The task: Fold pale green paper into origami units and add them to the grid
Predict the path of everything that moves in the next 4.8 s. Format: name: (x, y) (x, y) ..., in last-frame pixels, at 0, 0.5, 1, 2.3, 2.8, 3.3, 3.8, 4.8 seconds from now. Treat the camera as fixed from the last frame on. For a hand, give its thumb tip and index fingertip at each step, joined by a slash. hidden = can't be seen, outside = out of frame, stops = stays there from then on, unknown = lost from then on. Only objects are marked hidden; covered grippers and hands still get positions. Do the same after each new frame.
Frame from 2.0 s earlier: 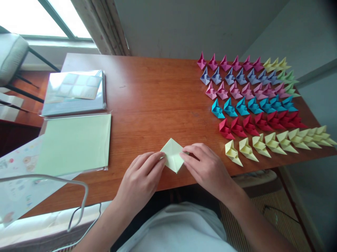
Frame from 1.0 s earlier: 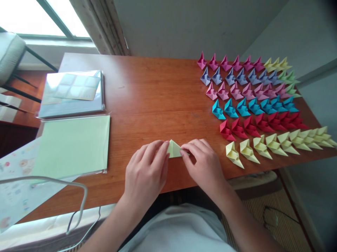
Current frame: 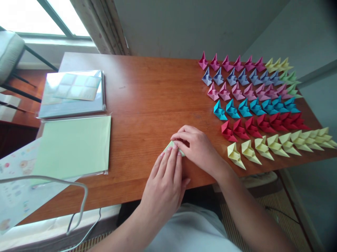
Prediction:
left hand: (186, 177)/(181, 153) (186, 176)/(181, 153) (187, 179)/(181, 154) (202, 189)/(186, 155) (197, 190)/(184, 158) (194, 188)/(183, 157) (162, 185)/(160, 158) (171, 155)/(178, 141)
right hand: (176, 140)/(171, 142) (175, 140)/(171, 143) (175, 140)/(174, 143) (175, 140)/(175, 144) (174, 140)/(173, 143) (193, 167)/(184, 154) (192, 164)/(184, 155) (190, 152)/(186, 154)

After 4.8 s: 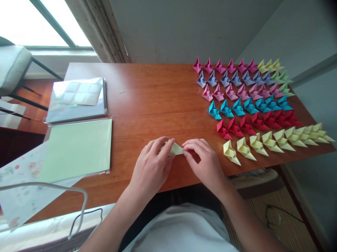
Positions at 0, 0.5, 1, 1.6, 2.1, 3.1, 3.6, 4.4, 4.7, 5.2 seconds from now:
pale green folded origami paper: (174, 149) (175, 150) (178, 154) (171, 143) (171, 146) (171, 150) (171, 149) (164, 159) (168, 158) (179, 150)
left hand: (169, 154)/(175, 140) (172, 155)/(174, 142) (178, 159)/(180, 143) (181, 154)/(175, 138) (180, 154)/(175, 139) (173, 156)/(174, 132) (168, 156)/(169, 134) (164, 159)/(170, 147) (167, 158)/(174, 146) (178, 155)/(168, 133)
right hand: (186, 151)/(183, 152) (189, 149)/(184, 146) (194, 151)/(188, 138) (178, 161)/(177, 144) (181, 159)/(175, 145) (178, 156)/(170, 147) (182, 157)/(173, 146) (176, 166)/(165, 151) (178, 162)/(168, 151) (192, 152)/(181, 144)

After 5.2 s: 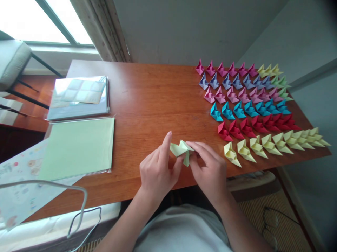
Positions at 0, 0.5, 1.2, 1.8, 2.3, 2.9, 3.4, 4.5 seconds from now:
left hand: (180, 155)/(171, 133) (174, 153)/(179, 145) (180, 152)/(176, 144) (182, 155)/(179, 147) (182, 161)/(182, 152) (182, 160)/(183, 152) (184, 162)/(184, 155) (179, 153)/(181, 154)
right hand: (194, 152)/(184, 145) (190, 153)/(182, 145) (190, 154)/(182, 143) (195, 156)/(189, 141) (189, 150)/(184, 147) (190, 150)/(186, 150) (189, 148)/(185, 148) (188, 151)/(186, 155)

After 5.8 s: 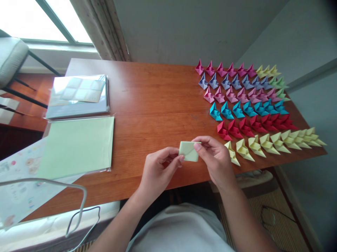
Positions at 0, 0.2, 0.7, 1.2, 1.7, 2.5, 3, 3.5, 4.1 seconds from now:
pale green folded origami paper: (189, 151) (189, 151) (191, 155) (190, 154) (189, 154) (179, 145) (181, 149) (180, 151) (180, 159)
left hand: (185, 159)/(183, 158) (185, 158)/(184, 158) (186, 159)/(185, 161) (186, 160)/(186, 158) (187, 160)/(188, 158) (181, 151)/(178, 151) (183, 153)/(180, 157) (183, 155)/(179, 158) (179, 150)/(180, 157)
right hand: (195, 144)/(192, 143) (195, 145)/(191, 143) (185, 145)/(186, 151) (181, 148)/(182, 154) (181, 143)/(186, 150) (188, 143)/(186, 150) (188, 141)/(186, 145) (183, 142)/(184, 146) (180, 148)/(181, 153)

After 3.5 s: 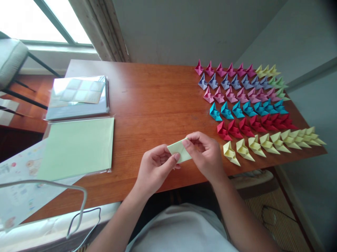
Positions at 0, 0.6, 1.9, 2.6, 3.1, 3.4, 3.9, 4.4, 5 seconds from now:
pale green folded origami paper: (180, 151) (180, 159) (173, 150) stops
left hand: (183, 155)/(179, 159) (179, 151)/(180, 158) (167, 156)/(175, 151) (169, 157)/(175, 151) (168, 155)/(174, 152) (169, 155)/(175, 152) (163, 156)/(165, 153) (167, 157)/(172, 152) (168, 155)/(173, 155)
right hand: (184, 143)/(185, 147) (180, 148)/(181, 154) (176, 144)/(178, 149) (179, 160)/(175, 148) (179, 154)/(176, 148) (178, 154)/(174, 155) (178, 152)/(174, 155) (178, 154)/(174, 155) (181, 153)/(175, 153)

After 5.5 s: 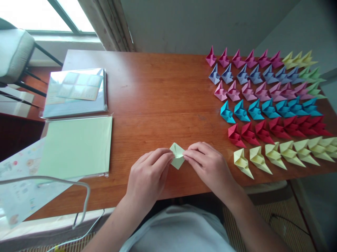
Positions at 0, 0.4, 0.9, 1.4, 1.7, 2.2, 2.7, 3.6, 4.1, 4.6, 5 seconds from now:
left hand: (170, 159)/(174, 157) (170, 154)/(173, 148) (171, 151)/(173, 146) (170, 152)/(174, 145) (170, 151)/(174, 144) (170, 156)/(176, 146) (191, 178)/(183, 155) (204, 192)/(184, 156) (189, 194)/(174, 160) (170, 185)/(168, 160) (165, 168)/(168, 157)
right hand: (186, 156)/(182, 157) (183, 152)/(182, 154) (181, 148)/(183, 153) (180, 147)/(182, 152) (178, 146)/(182, 150) (176, 142)/(183, 145) (175, 142)/(184, 146) (197, 159)/(184, 152) (199, 162)/(185, 152) (198, 161)/(185, 153) (184, 154)/(186, 150)

